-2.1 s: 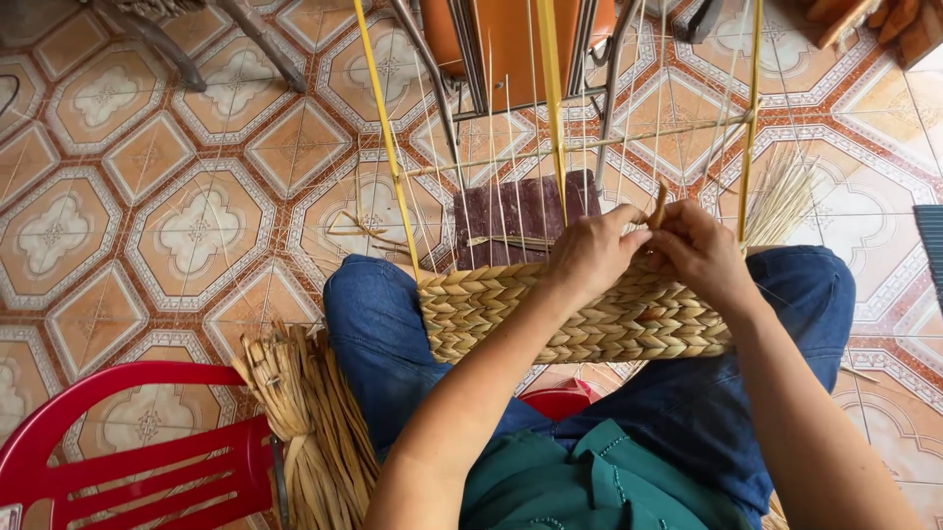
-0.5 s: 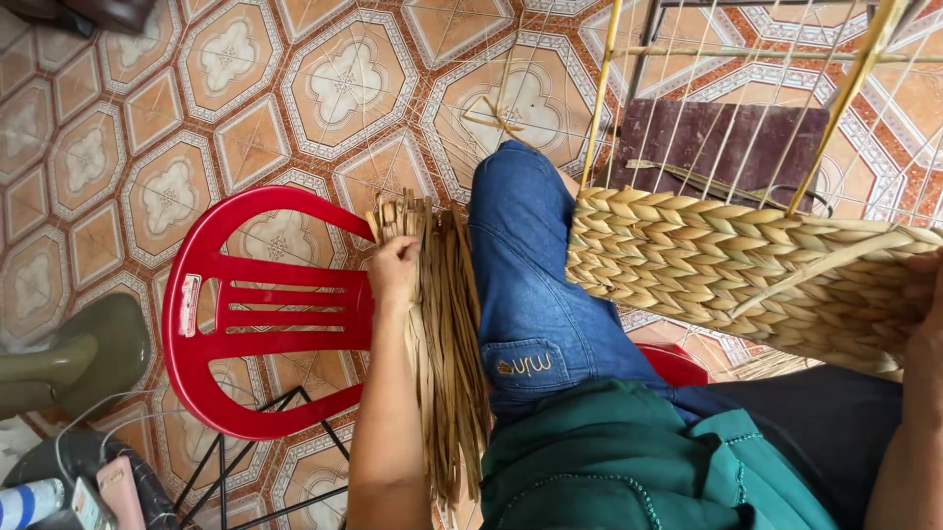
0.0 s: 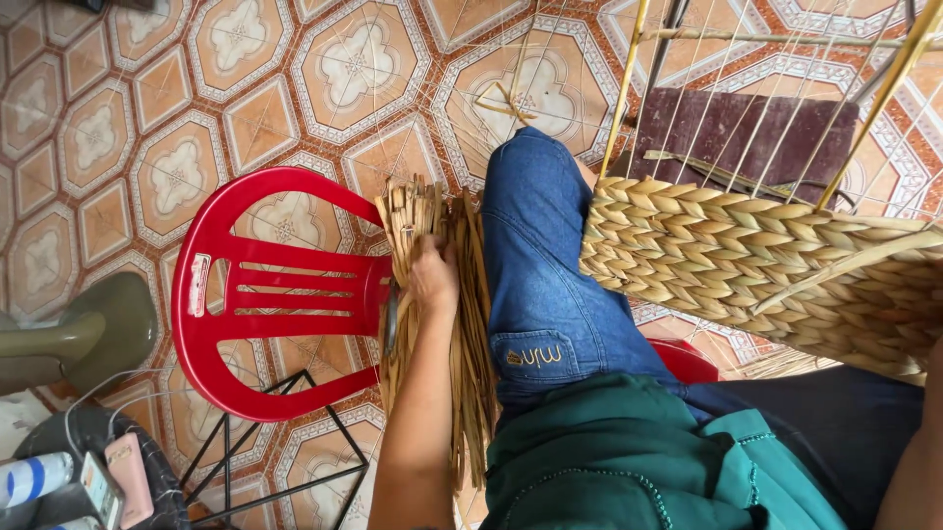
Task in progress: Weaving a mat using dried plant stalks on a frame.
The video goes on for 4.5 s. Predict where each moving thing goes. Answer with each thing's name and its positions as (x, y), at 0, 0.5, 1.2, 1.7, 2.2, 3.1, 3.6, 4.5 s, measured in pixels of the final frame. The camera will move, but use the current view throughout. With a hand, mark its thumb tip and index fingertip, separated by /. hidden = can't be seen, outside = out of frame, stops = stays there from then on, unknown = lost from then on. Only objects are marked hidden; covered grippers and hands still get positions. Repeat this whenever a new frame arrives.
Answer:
short dried stalk: (847, 265) (847, 265) (847, 265) (829, 306) (809, 318) (908, 240) outside hidden
tan dried stalk: hidden (424, 272) (601, 225) (569, 262) (577, 273) (525, 305) (527, 282) (529, 249)
left hand: (449, 243)/(442, 239) (390, 190)/(386, 189) (833, 236)/(889, 176) (899, 247)/(906, 236) (896, 250)/(884, 244) (834, 229)/(829, 223) (878, 217)/(867, 212) (790, 236)/(796, 218)

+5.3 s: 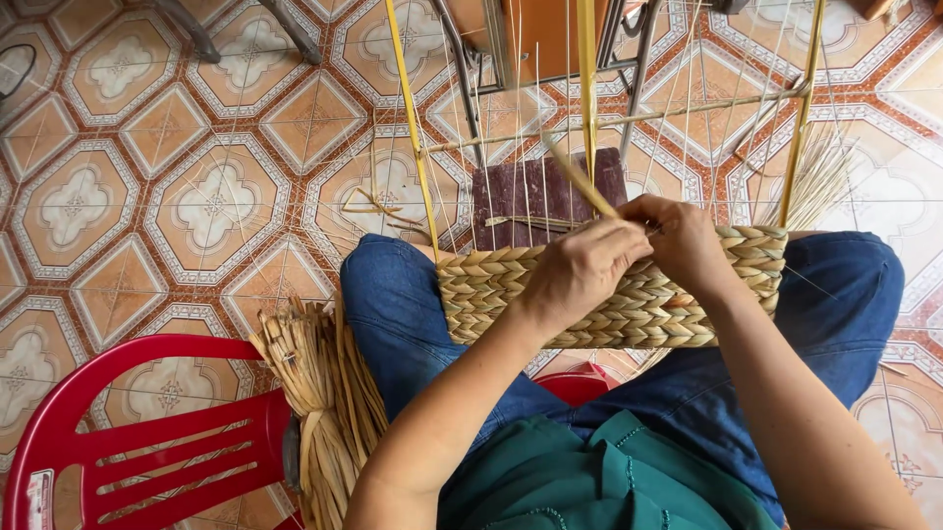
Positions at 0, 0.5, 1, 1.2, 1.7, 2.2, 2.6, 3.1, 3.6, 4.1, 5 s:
short dried stalk: (582, 181) (583, 200) (583, 219) (612, 195) (569, 216) hidden hidden hidden hidden hidden hidden
tan dried stalk: (400, 324) (402, 327) (404, 340) (533, 304) (553, 298) (522, 332) (517, 336) (519, 331) (512, 335) (591, 254) hidden
long pale dried stalk: hidden hidden hidden hidden hidden hidden hidden hidden (261, 450) (410, 350) (405, 348)
left hand: (649, 252)/(642, 246) (600, 274)/(576, 237) (572, 231)/(580, 209) (579, 228)/(585, 205) (575, 217)/(582, 222) (431, 261)/(442, 252) (336, 344)/(337, 337) (341, 299)/(342, 310) (126, 247)/(130, 229) (592, 253)/(589, 245) (608, 312)/(590, 232)
right hand: (634, 232)/(621, 215) (614, 229)/(619, 223) (606, 234)/(604, 223) (609, 221)/(613, 217) (610, 219)/(603, 212) (631, 233)/(626, 219) (638, 232)/(627, 225) (631, 231)/(620, 227) (623, 231)/(620, 217) (614, 240)/(614, 222) (623, 238)/(616, 220)

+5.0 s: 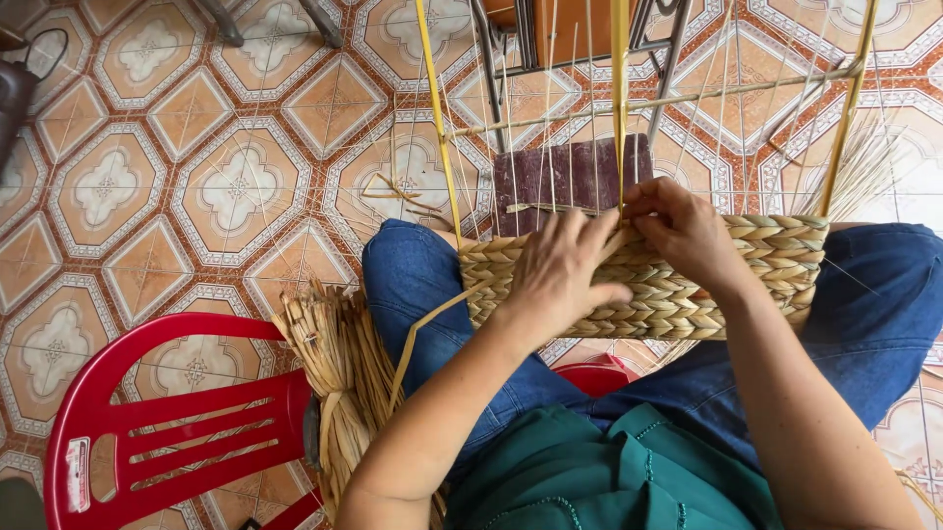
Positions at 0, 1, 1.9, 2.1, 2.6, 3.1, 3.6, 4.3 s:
tan dried stalk: hidden (646, 155) (443, 145) (439, 138) (454, 128) (450, 142) (430, 265) (383, 229)
long pale dried stalk: (420, 324) (421, 345) (406, 309) (391, 261) (502, 65) (433, 226) (428, 316) (382, 321)
left hand: (623, 291)/(607, 210) (607, 253)/(606, 243) (556, 243)/(559, 231) (554, 227)/(544, 213) (568, 202)/(559, 206) (530, 240)/(513, 228) (393, 291)/(371, 285) (525, 251)/(513, 222)
right hand: (641, 217)/(635, 198) (609, 218)/(605, 221) (609, 199)/(609, 190) (562, 235)/(566, 215) (584, 215)/(585, 206) (572, 226)/(571, 216) (572, 217)/(577, 209) (553, 239)/(553, 221)

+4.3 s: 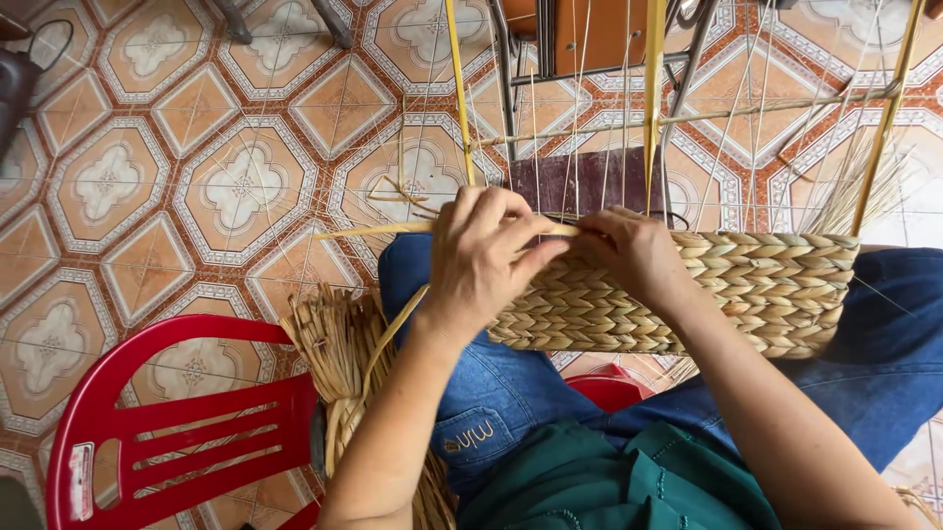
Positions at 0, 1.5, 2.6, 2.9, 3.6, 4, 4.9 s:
tan dried stalk: (405, 228) (411, 235) (408, 238) (381, 252) (443, 260) (456, 163) (411, 254)
long pale dried stalk: (398, 324) (393, 335) (440, 204) (437, 203) (428, 282) (378, 226) (393, 333)
left hand: (559, 258)/(547, 227) (519, 262)/(538, 231) (515, 219)/(514, 178) (488, 254)/(480, 260) (386, 303)/(381, 284) (512, 246)/(513, 240) (513, 276)/(504, 244)
right hand: (579, 245)/(580, 226) (589, 216)/(590, 220) (557, 222)/(562, 224) (557, 228)/(565, 224) (537, 263)/(535, 235) (548, 228)/(553, 219) (544, 227)/(549, 222)

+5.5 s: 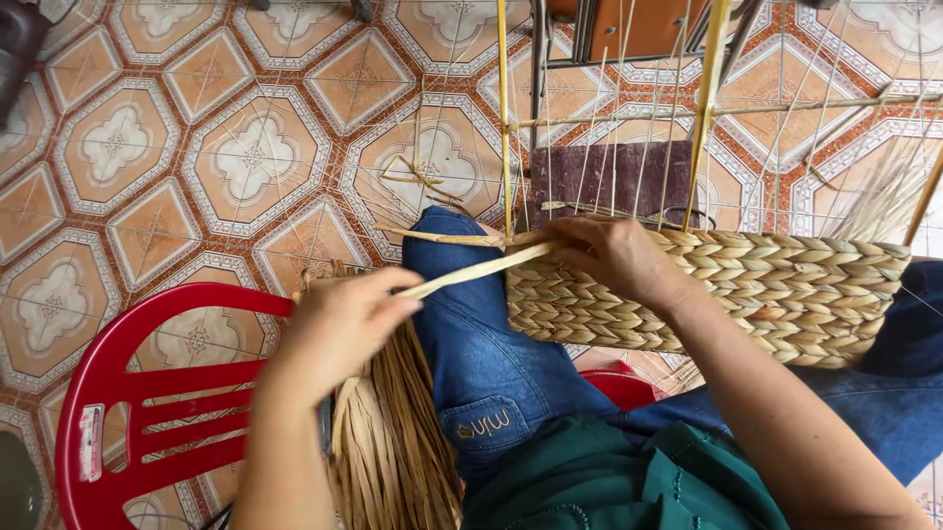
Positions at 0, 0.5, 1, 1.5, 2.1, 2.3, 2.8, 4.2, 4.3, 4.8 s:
tan dried stalk: (449, 238) (428, 236) (429, 259) (445, 231) (492, 247) (464, 184) (480, 181) (410, 274) (420, 270) (462, 256)
long pale dried stalk: (464, 274) (425, 142) (461, 88) (376, 254) (435, 373) (376, 283) (405, 304) (521, 87) (542, 44) (502, 167)
left hand: (415, 305)/(420, 291) (538, 240)/(543, 225) (553, 206)/(559, 205) (507, 237)/(501, 232) (499, 263)/(499, 248) (521, 238)/(494, 225) (535, 237)/(538, 223) (508, 225)/(506, 202) (499, 202)/(499, 170) (459, 195)/(456, 194)
right hand: (556, 252)/(552, 220) (560, 230)/(567, 223) (572, 221)/(573, 210) (561, 225)/(563, 222) (531, 253)/(529, 225) (528, 231)/(529, 223) (543, 227)/(542, 214) (532, 220)/(539, 189) (528, 212)/(534, 196) (517, 220)/(521, 214)

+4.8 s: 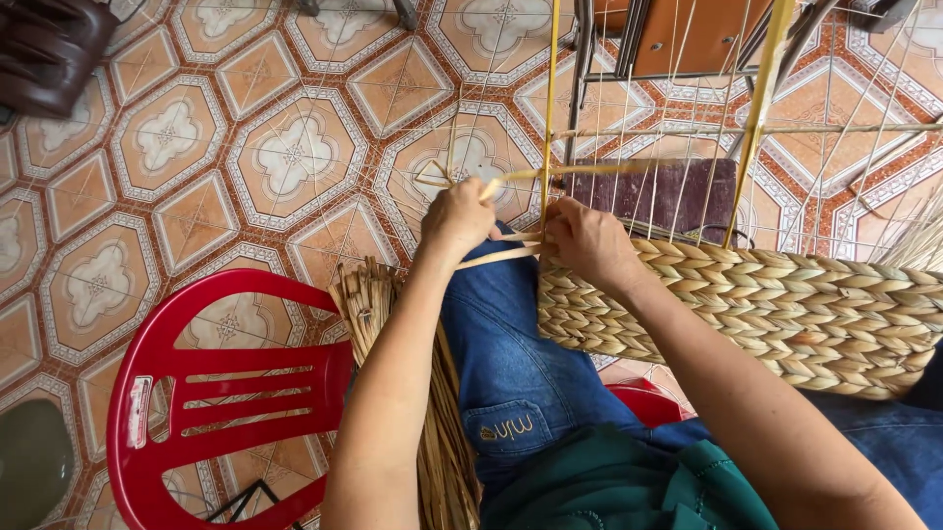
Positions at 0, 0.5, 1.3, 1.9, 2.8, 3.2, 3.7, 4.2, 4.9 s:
tan dried stalk: (494, 258) (493, 257) (474, 248) hidden hidden (568, 294) (566, 280) (557, 288) (563, 273)
long pale dried stalk: (538, 174) (450, 184) (479, 207) (501, 239) (509, 227) (532, 225) (647, 224) (744, 205) (709, 191)
left hand: (494, 199)/(491, 198) (396, 267)/(418, 279) (531, 243)/(539, 239) (526, 238)/(526, 231) (534, 250)/(532, 218) (551, 241)/(559, 239) (555, 246)/(562, 232) (553, 241)/(558, 238) (561, 233)/(561, 228)
right hand: (550, 226)/(554, 221) (553, 215)/(556, 207) (517, 230)/(508, 223) (547, 256)/(534, 250) (567, 249)/(564, 239) (591, 273)/(576, 259) (668, 228)/(663, 231) (581, 224)/(580, 212) (588, 239)/(590, 216)

